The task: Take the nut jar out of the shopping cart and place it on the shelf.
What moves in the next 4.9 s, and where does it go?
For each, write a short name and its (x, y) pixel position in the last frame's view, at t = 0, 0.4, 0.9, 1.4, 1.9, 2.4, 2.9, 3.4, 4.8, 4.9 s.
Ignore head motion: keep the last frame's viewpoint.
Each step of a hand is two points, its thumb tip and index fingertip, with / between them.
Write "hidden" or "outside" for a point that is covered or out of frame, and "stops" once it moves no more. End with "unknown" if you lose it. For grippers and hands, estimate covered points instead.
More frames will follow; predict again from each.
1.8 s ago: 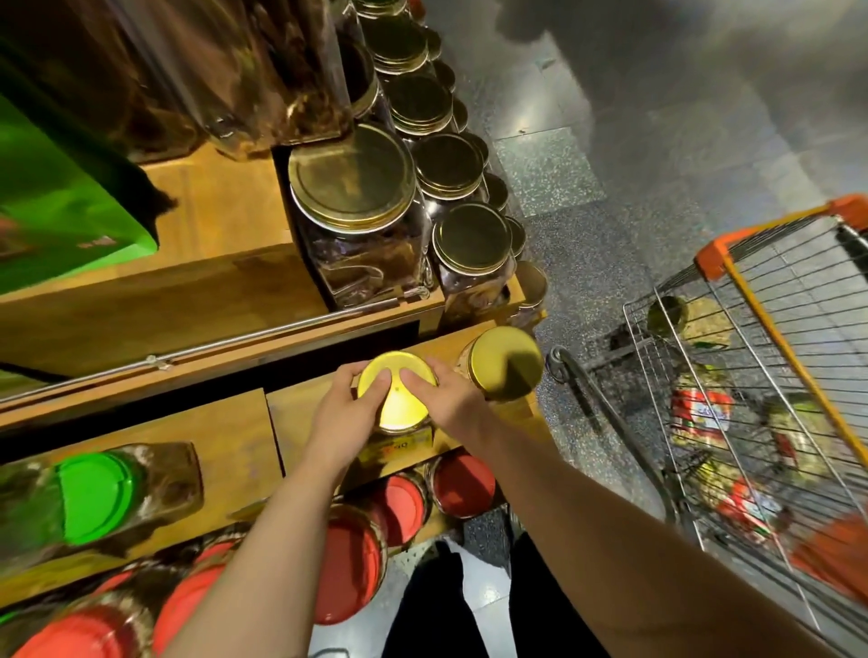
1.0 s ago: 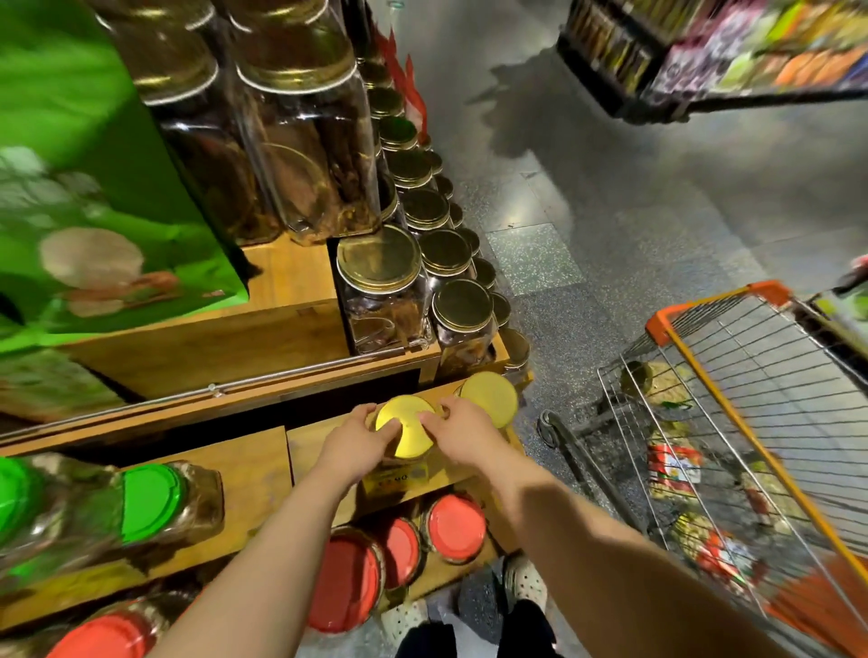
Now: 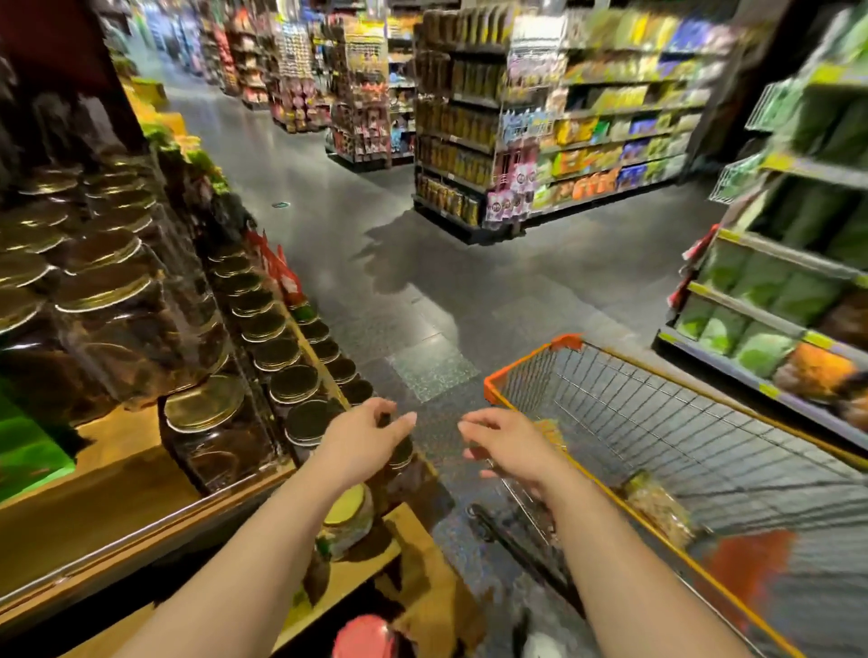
cashew jar with gold lid and red label: (567, 509) (567, 509) (567, 509) (567, 509) (569, 507) (593, 484) (634, 416) (542, 326) outside (0, 546)
left hand: (415, 406)/(397, 401) (576, 381)/(552, 380) (630, 398)/(595, 418) (556, 495)/(560, 482) (563, 459)/(550, 506) (579, 440)/(572, 472) (606, 377)/(617, 401) (509, 266)/(523, 291) outside outside
right hand: (458, 424)/(457, 425) (625, 398)/(619, 398) (659, 453)/(658, 454) (617, 486)/(613, 496) (585, 484)/(575, 507) (607, 465)/(594, 486) (656, 406)/(643, 420) (574, 319)/(538, 328) outside/(48, 484) outside/(55, 500)

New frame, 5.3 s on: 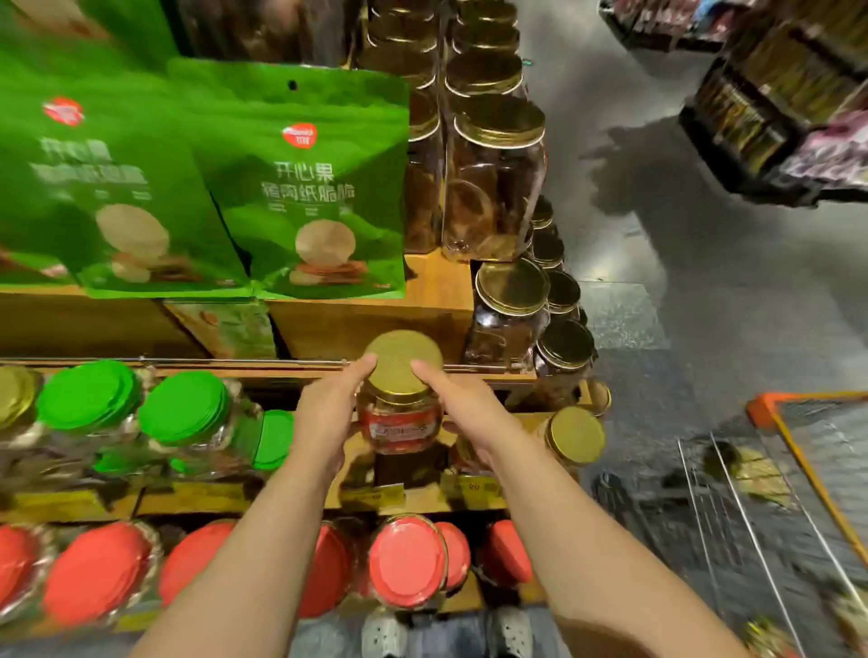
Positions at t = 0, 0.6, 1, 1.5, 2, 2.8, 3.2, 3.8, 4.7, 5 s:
cashew jar with gold lid and red label: (400, 393) (402, 420) (406, 432) (413, 443) (420, 454) stops
left hand: (375, 356)/(378, 365) (396, 397)/(396, 416) (403, 408)/(390, 427) (412, 417)/(393, 443) (449, 404)/(423, 389) outside outside outside outside outside
right hand: (410, 358)/(410, 376) (404, 405)/(404, 428) (398, 415)/(413, 441) (411, 430)/(429, 448) (457, 431)/(465, 461) outside outside outside outside outside

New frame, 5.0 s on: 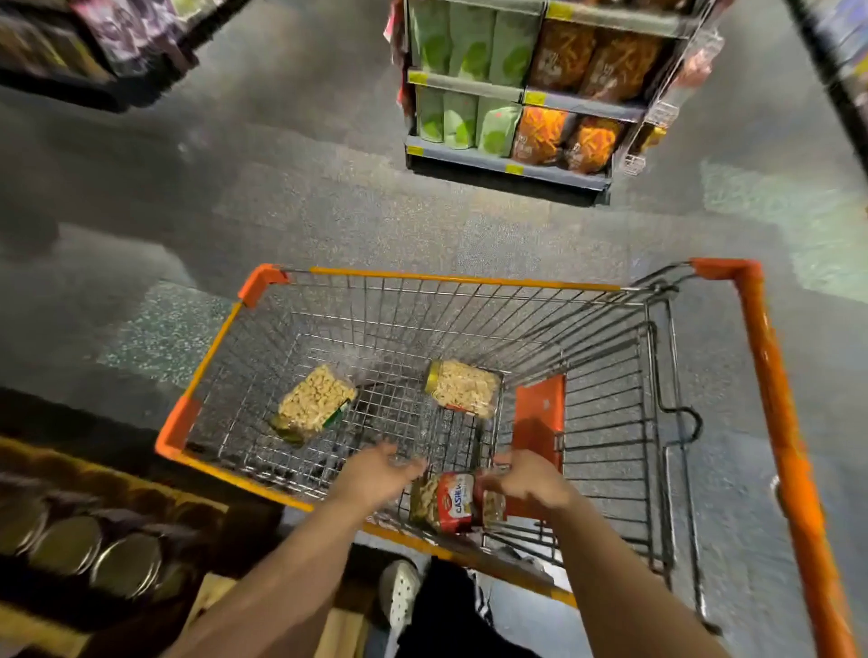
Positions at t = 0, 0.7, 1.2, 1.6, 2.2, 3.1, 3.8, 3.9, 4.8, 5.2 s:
cashew jar with gold lid and red label: (454, 502) (453, 499) (453, 512) (456, 517) (450, 457) (403, 412) outside hidden hidden hidden
left hand: (425, 456)/(394, 447) (446, 450)/(409, 453) (449, 454)/(408, 484) (450, 461)/(418, 494) (432, 404)/(406, 422) (385, 412)/(314, 349) unknown
right hand: (474, 479)/(494, 470) (484, 474)/(489, 470) (470, 487)/(488, 464) (466, 484)/(480, 477) (454, 428)/(479, 417) (428, 421)/(475, 374) outside unknown

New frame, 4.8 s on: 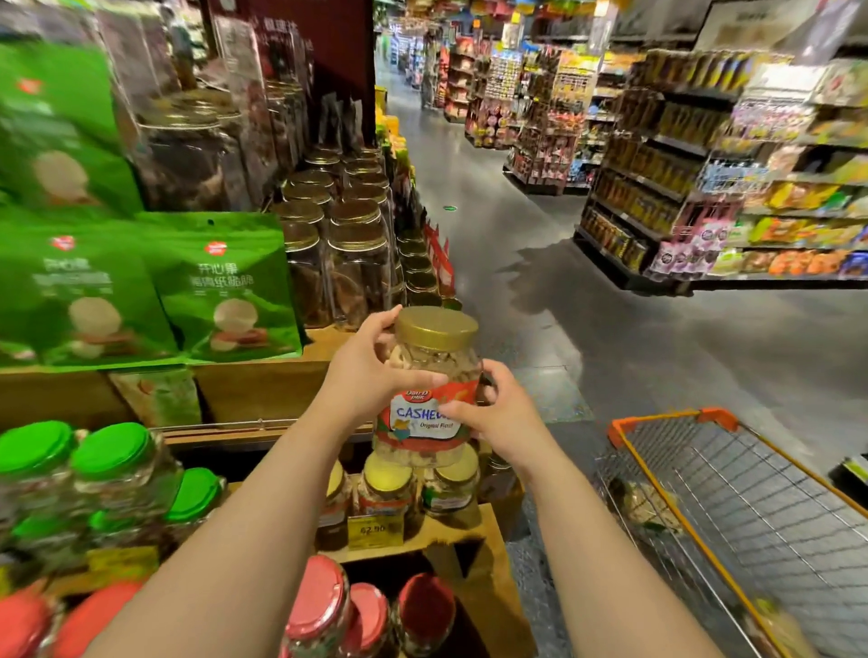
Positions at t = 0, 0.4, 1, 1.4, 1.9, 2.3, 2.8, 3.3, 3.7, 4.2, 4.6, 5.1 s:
cashew jar with gold lid and red label: (429, 385) (427, 396) (449, 416) (457, 425) (459, 432) (459, 435) (462, 430) (465, 428) (463, 440) stops
left hand: (445, 378)/(400, 304) (437, 391)/(398, 336) (465, 416)/(429, 368) (473, 429)/(441, 383) (478, 442)/(446, 391) (477, 451)/(446, 392) (478, 447)/(441, 374) (481, 434)/(441, 365) (537, 409)/(500, 367) (712, 441)/(650, 390) (863, 477)/(791, 425) outside/(800, 502)
right hand: (432, 405)/(460, 368) (436, 397)/(452, 362) (459, 376)/(472, 384) (478, 371)/(479, 394) (479, 394)/(483, 403) (479, 399)/(488, 404) (484, 396)/(498, 399) (501, 403)/(521, 402) (561, 429)/(589, 422) (704, 473)/(726, 464) outside outside

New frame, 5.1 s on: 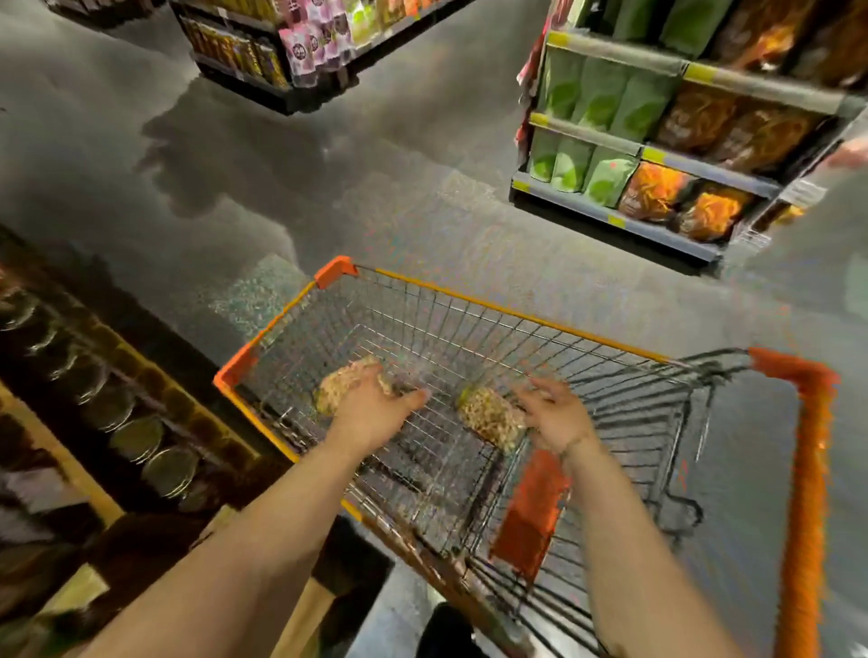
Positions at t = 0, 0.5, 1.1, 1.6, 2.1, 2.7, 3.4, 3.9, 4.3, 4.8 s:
cashew jar with gold lid and red label: (492, 415) (492, 415) (487, 412) (482, 421) (476, 431) (446, 414) outside hidden hidden hidden
left hand: (427, 389)/(378, 366) (466, 400)/(418, 394) (481, 399)/(450, 418) (484, 409)/(466, 412) (481, 403)/(462, 420) (456, 380)/(417, 381) outside unknown
right hand: (509, 386)/(523, 380) (514, 397)/(526, 405) (497, 401)/(510, 398) (493, 387)/(495, 409) (487, 393)/(482, 418) (445, 385)/(465, 397) outside/(38, 563) unknown

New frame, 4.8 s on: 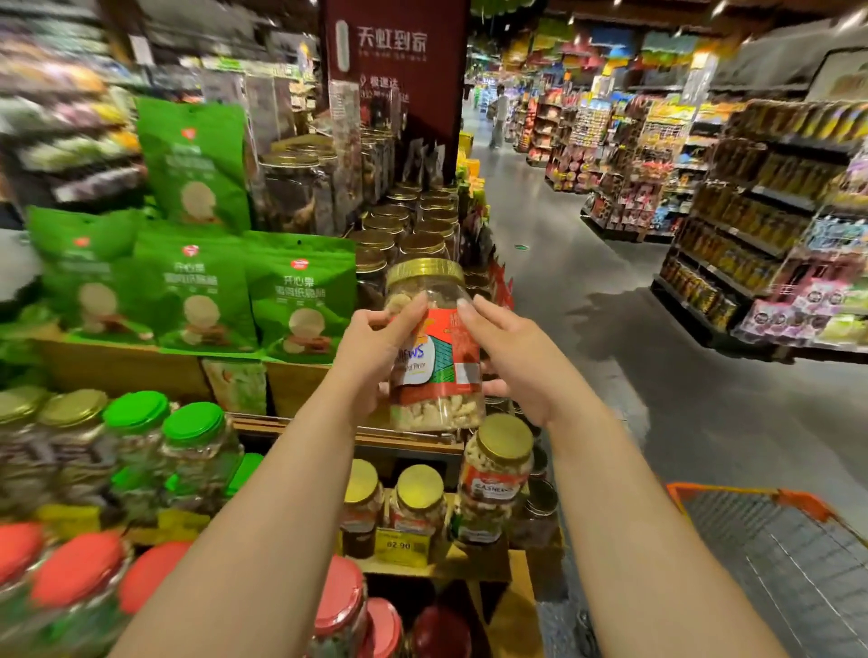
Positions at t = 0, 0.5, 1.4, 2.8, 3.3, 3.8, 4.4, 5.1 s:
cashew jar with gold lid and red label: (433, 346) (407, 389) (390, 402) (413, 450) stops
left hand: (436, 293)/(406, 316) (413, 365)/(373, 345) (394, 396)/(381, 365) (420, 462)/(401, 427) (423, 465)/(402, 431) (428, 472)/(400, 417) (423, 465)/(398, 411) (423, 458)/(406, 416)
right hand: (454, 302)/(469, 296) (415, 314)/(418, 340) (402, 363)/(409, 378) (422, 433)/(440, 425) (424, 435)/(452, 425) (429, 447)/(458, 441) (426, 449)/(450, 443) (429, 447)/(446, 438)

